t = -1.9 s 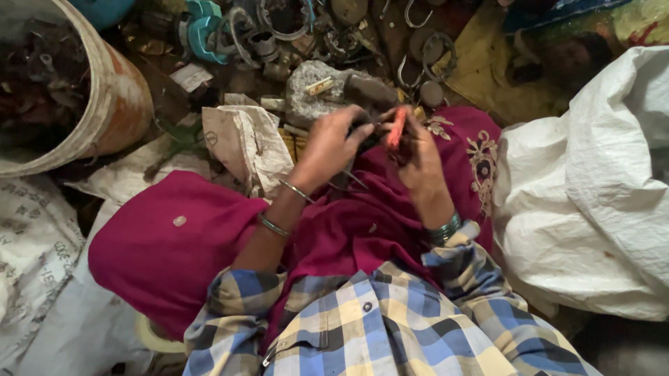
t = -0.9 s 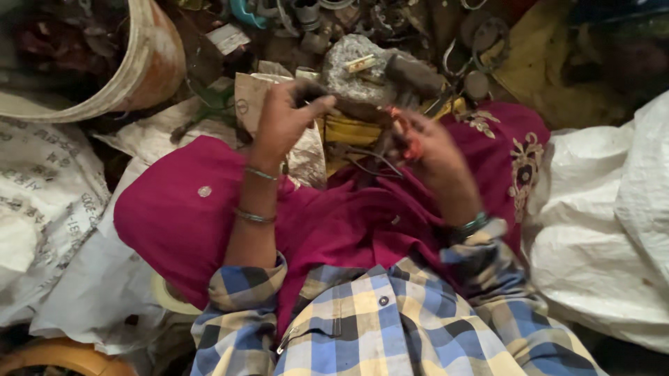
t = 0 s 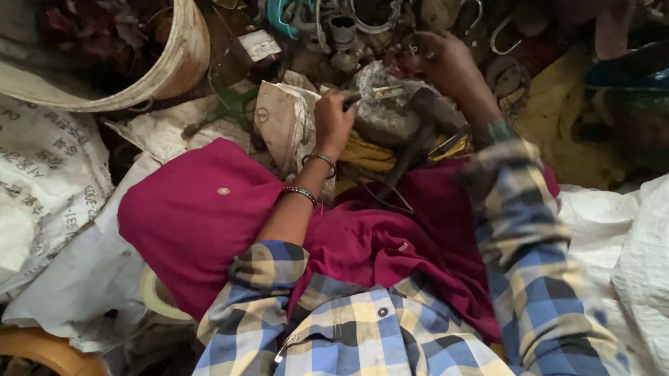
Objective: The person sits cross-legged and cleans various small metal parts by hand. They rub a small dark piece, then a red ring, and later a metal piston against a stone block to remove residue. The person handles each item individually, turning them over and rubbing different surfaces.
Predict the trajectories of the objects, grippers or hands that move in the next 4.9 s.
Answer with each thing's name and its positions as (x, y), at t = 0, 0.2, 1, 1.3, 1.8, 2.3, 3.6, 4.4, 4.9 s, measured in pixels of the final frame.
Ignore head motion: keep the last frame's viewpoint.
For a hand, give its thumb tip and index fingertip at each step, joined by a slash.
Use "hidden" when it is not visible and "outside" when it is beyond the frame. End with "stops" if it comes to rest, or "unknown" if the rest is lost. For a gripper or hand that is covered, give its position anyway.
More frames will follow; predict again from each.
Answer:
red ring: (402, 63) (398, 47) stops
hammer with metal pipe handle: (417, 141) (417, 141) (433, 139) (444, 132) (406, 113) (408, 109) (440, 105) (398, 183) (353, 190)
left hand: (358, 104)/(354, 96) (358, 103)/(355, 95) (351, 110)/(356, 100) (348, 108)/(356, 99) (351, 107)/(361, 100) (346, 108)/(349, 105) (351, 112)/(348, 104) (350, 109)/(346, 94) (366, 115)/(362, 103)
right hand: (414, 59)/(414, 39) (447, 113)/(452, 108) (421, 142)/(421, 148) (426, 149)/(430, 150) (397, 141)/(407, 126) (402, 138)/(412, 121) (416, 134)/(429, 115) (396, 198)/(405, 184) (411, 34)/(427, 16)

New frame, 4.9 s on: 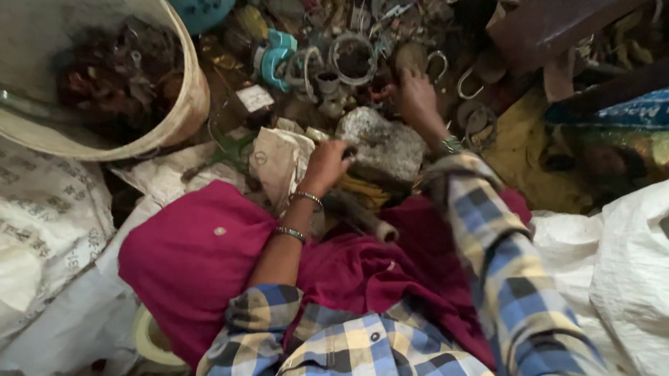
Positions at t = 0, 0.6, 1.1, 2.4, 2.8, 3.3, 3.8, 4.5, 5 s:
red ring: (383, 86) (418, 101) (607, 292) (238, 190) hidden hidden hidden hidden hidden
thin dark wire piece: hidden hidden hidden hidden hidden (338, 162) (358, 169) hidden hidden
left hand: (353, 160)/(349, 150) (355, 158)/(351, 148) (392, 169)/(391, 157) (216, 155)/(204, 135) (219, 147)/(205, 130) (336, 177)/(328, 167) (342, 167)/(347, 159) (305, 116)/(313, 104) (357, 160)/(361, 157)
right hand: (387, 88)/(400, 73) (392, 97)/(400, 83) (453, 169)/(456, 146) (391, 185)/(384, 175) (394, 176)/(388, 169) (383, 176)/(387, 161) (379, 175)/(380, 157) (385, 193)/(367, 196) (485, 179)/(474, 180)

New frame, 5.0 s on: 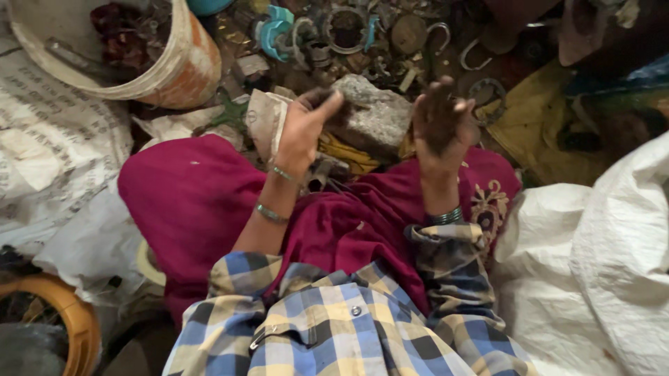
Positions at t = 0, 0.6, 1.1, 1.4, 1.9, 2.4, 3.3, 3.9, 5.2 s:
thin dark wire piece: hidden (382, 118) (367, 122) (400, 132) (415, 136) (378, 122) (382, 132) (382, 136) (366, 143)
left hand: (336, 90)/(341, 90) (370, 117)/(369, 111) (383, 138)/(383, 130) (379, 132)/(381, 130) (391, 144)/(390, 134) (376, 133)/(378, 124) (380, 144)/(374, 132) (376, 144)/(369, 134) (360, 137)/(357, 126)
right hand: (465, 109)/(453, 110) (481, 89)/(474, 110) (464, 92)/(458, 113) (473, 95)/(465, 114) (478, 91)/(470, 109) (435, 104)/(423, 106) (393, 129)/(389, 128) (390, 132)/(389, 134) (375, 144)/(372, 145)

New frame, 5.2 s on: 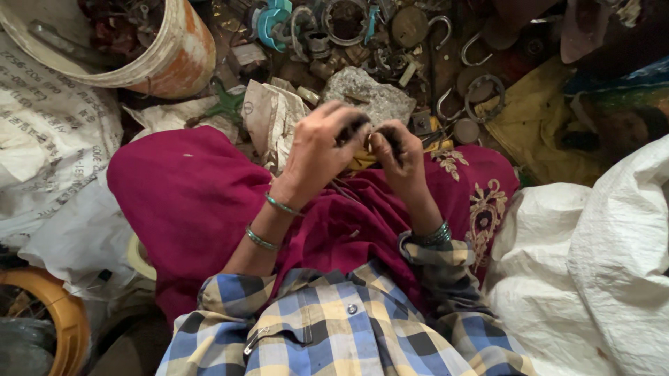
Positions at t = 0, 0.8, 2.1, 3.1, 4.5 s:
thin dark wire piece: (368, 136) (374, 129) (388, 138) (383, 127) (364, 125)
left hand: (362, 129)/(359, 118) (369, 133)/(367, 126) (381, 144)/(376, 136) (380, 135)/(379, 129) (360, 117)/(357, 105)
right hand: (376, 137)/(373, 138) (377, 136)/(374, 138) (396, 133)/(394, 135) (386, 133)/(390, 128) (371, 135)/(362, 130)

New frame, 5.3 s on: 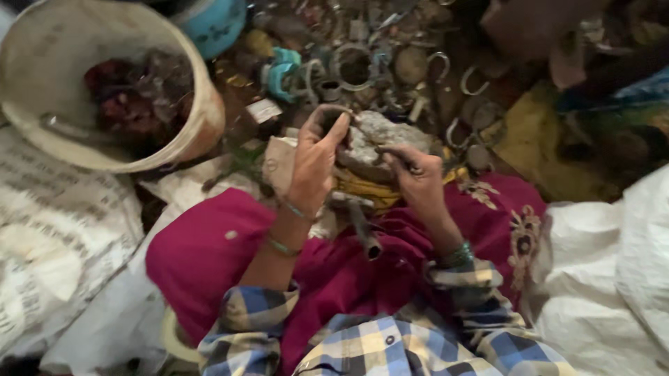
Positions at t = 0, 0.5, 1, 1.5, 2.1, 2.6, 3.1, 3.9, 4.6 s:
thin dark wire piece: (366, 138) (378, 139) (381, 146) (394, 142) (396, 142) (383, 143) (381, 146) (377, 143) (394, 142)
left hand: (346, 118)/(351, 121) (372, 135)/(372, 127) (379, 143)/(376, 136) (386, 148)/(386, 138) (391, 147)/(388, 136) (380, 144)/(376, 135) (377, 137)/(375, 127) (373, 140)/(370, 129) (388, 148)/(384, 137)
right hand: (388, 155)/(382, 147) (385, 151)/(376, 146) (382, 156)/(373, 154) (399, 148)/(394, 144) (403, 141)/(397, 135) (393, 148)/(384, 142) (385, 156)/(377, 155) (377, 153)/(372, 155) (401, 139)/(394, 133)

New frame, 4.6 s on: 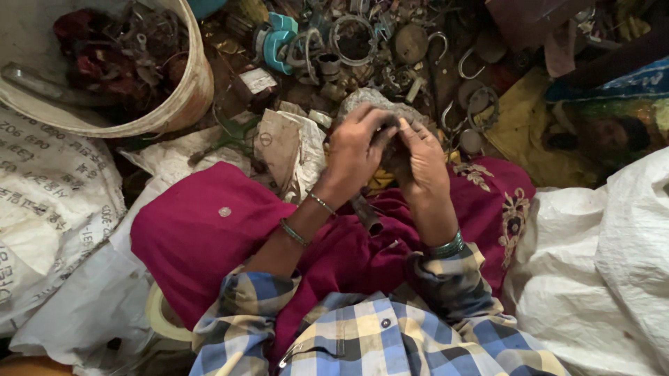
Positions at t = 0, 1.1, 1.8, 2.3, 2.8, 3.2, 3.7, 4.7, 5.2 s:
thin dark wire piece: (398, 122) (402, 131) (406, 133) (403, 134) (399, 128) (403, 145) hidden hidden hidden
metal piston: hidden hidden hidden hidden hidden hidden hidden (334, 70) (381, 105)
left hand: (392, 127)/(390, 116) (396, 144)/(392, 133) (401, 139)/(400, 126) (400, 147)/(395, 135) (394, 131)/(395, 124) (399, 149)/(396, 146) (325, 108)/(318, 114) (303, 98)/(283, 75) (387, 130)/(365, 78)
right hand: (404, 120)/(398, 114) (405, 133)/(402, 130) (415, 131)/(409, 130) (412, 137)/(406, 134) (455, 129)/(446, 125) (413, 138)/(413, 139) (468, 111)/(467, 103) (335, 78)/(337, 62) (407, 112)/(399, 111)

